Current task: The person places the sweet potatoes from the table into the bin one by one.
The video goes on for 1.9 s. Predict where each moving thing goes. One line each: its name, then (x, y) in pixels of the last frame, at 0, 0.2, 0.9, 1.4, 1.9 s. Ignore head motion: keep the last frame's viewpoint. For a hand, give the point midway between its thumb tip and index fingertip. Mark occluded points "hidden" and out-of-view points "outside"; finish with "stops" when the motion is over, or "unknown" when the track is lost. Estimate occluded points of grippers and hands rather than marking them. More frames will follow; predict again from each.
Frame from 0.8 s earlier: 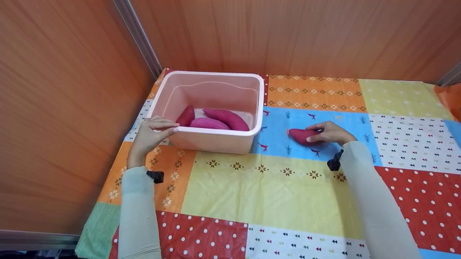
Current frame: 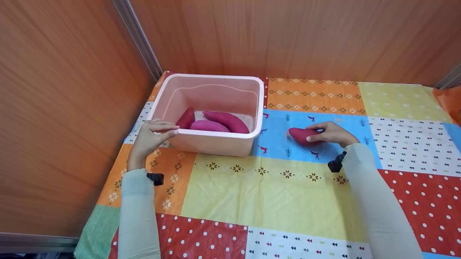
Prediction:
short reddish sweet potato: (305, 136) (305, 133) (303, 123) (300, 115) (296, 107)
right hand: (303, 134) (302, 131) (301, 121) (299, 113) (293, 105)

